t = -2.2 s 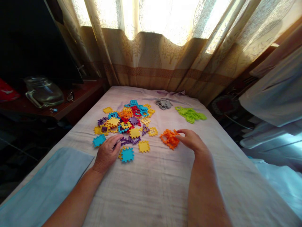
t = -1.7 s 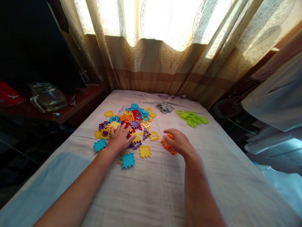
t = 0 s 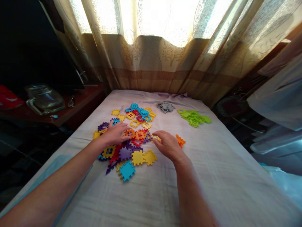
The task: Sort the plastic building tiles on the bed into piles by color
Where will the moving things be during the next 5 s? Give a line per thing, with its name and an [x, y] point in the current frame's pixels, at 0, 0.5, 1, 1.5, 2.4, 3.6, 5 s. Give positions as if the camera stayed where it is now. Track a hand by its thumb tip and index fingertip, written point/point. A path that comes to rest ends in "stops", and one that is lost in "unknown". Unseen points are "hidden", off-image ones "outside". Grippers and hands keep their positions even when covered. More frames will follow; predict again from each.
orange frame tile: [140, 134] [139, 137] [163, 132] [174, 139] hidden hidden hidden
orange window tile: [131, 133] [130, 136] [130, 136] [130, 136] [127, 137] [175, 138] hidden
left hand: [129, 138]/[130, 130] [115, 153]/[119, 148] [118, 156]/[122, 150] [118, 156]/[122, 149] [118, 156]/[123, 150] [117, 156]/[122, 150] [108, 134]/[108, 132]
right hand: [153, 139]/[151, 136] [138, 142]/[137, 137] [163, 130]/[164, 124] [178, 134]/[177, 133] [128, 142]/[129, 137] [176, 143]/[172, 135] [165, 136]/[163, 131]

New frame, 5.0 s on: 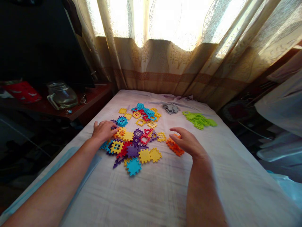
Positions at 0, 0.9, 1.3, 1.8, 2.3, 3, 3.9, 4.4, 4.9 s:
orange cut-out tile: [116, 129] [116, 130] [122, 122] [159, 134] [181, 140] hidden hidden hidden hidden
pile of orange tiles: [175, 146] [175, 146] [175, 146] [175, 146] [175, 146] [181, 139] [216, 142] [215, 144] [215, 144]
solid blue square tile: [134, 166] [134, 166] [134, 166] [134, 166] [134, 166] [134, 166] [134, 166] [134, 150] [136, 143]
solid purple square tile: [133, 151] [133, 151] [133, 151] [133, 151] [133, 151] [133, 151] [133, 151] [130, 141] [132, 134]
left hand: [116, 130]/[116, 129] [116, 130]/[115, 129] [120, 120]/[116, 119] [142, 135]/[141, 132] [117, 145]/[119, 139] [127, 152]/[129, 146] [128, 153]/[130, 145] [132, 154]/[128, 137] [117, 136]/[118, 129]
right hand: [171, 135]/[169, 131] [168, 135]/[165, 131] [165, 132]/[162, 128] [163, 137]/[161, 131] [186, 141]/[184, 138] [171, 142]/[170, 137] [205, 139]/[206, 136] [161, 145]/[158, 138] [144, 154]/[148, 143]

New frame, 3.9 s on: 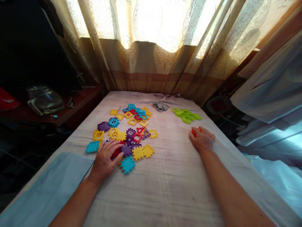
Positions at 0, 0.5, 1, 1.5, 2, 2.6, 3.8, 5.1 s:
solid yellow square tile: [138, 153] [138, 153] [137, 148] [142, 140] [164, 132] [164, 131] [164, 131] hidden
rimmed yellow square tile: [148, 151] [148, 151] [146, 151] [148, 152] [148, 152] [148, 152] [160, 138] hidden
solid blue square tile: [127, 165] [126, 149] [127, 138] stops
solid purple square tile: [126, 149] [122, 141] [124, 134] stops
left hand: [121, 153]/[122, 145] [126, 153]/[121, 138] [109, 137]/[109, 130] [110, 137]/[110, 132] [110, 138]/[111, 133] stops
right hand: [192, 132]/[193, 129] [153, 142]/[149, 135] [137, 152]/[140, 141] [143, 147]/[145, 137] [163, 136]/[168, 132] [148, 143]/[148, 136] [161, 137]/[161, 141] [158, 137]/[156, 133]

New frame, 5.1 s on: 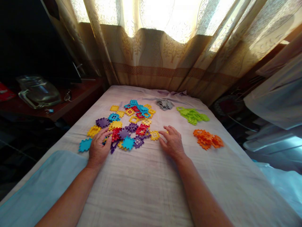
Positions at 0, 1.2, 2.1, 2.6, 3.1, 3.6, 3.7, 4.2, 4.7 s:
yellow window tile: [155, 135] [168, 133] [169, 133] [169, 133] [169, 133] hidden hidden hidden hidden
small yellow lattice tile: hidden hidden [147, 131] [148, 132] [149, 132] [154, 130] [159, 128] [175, 130] [171, 131]
right hand: [161, 138]/[159, 133] [174, 131]/[172, 133] [140, 143]/[138, 144] [149, 135]/[148, 131] [149, 136]/[150, 132] [156, 132]/[155, 130] [162, 129]/[160, 128] [178, 133]/[176, 131] [167, 132]/[170, 129]

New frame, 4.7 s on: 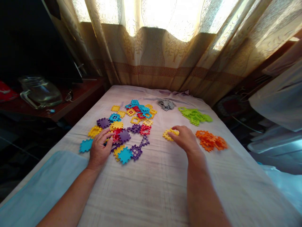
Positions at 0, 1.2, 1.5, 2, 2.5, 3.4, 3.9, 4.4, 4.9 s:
red square frame tile: [145, 131] [150, 131] [150, 136] [138, 143] [185, 125] [177, 131] stops
red triangle tile: hidden hidden hidden [147, 131] [147, 131] [147, 131] [147, 131] [167, 127] [166, 128]
solid blue square tile: [125, 155] [125, 155] [125, 155] [125, 155] [125, 150] [124, 148] [124, 148] [125, 153] [126, 154]
left hand: [111, 137]/[114, 134] [112, 137]/[114, 134] [116, 140]/[117, 132] [126, 143]/[126, 140] [125, 143]/[126, 140] [129, 147]/[128, 144] [130, 148]/[129, 144] [134, 160]/[135, 145] [131, 148]/[131, 141]
right hand: [169, 132]/[171, 129] [158, 134]/[157, 136] [153, 137]/[154, 142] [143, 139]/[145, 145] [193, 126]/[191, 126] [156, 131]/[153, 129] [150, 136]/[151, 135] [169, 130]/[169, 129] [160, 128]/[158, 129]

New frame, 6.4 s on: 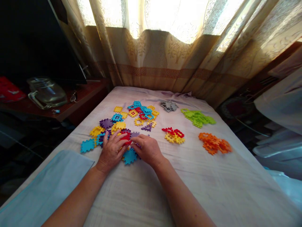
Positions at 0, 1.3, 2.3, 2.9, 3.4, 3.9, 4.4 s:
red square frame tile: [179, 133] [178, 129] [180, 131] [182, 128] [168, 115] [166, 120] [166, 120]
red triangle tile: [168, 131] [168, 131] [168, 131] [168, 131] [168, 131] [164, 130] [165, 118]
left hand: [126, 145]/[128, 143] [123, 142]/[120, 134] [123, 141]/[120, 135] stops
right hand: [132, 145]/[130, 142] [180, 130]/[177, 128] [176, 133]/[178, 131] [185, 128]/[184, 130] [169, 112]/[169, 115] [168, 129]/[170, 129] [170, 120]/[170, 120]

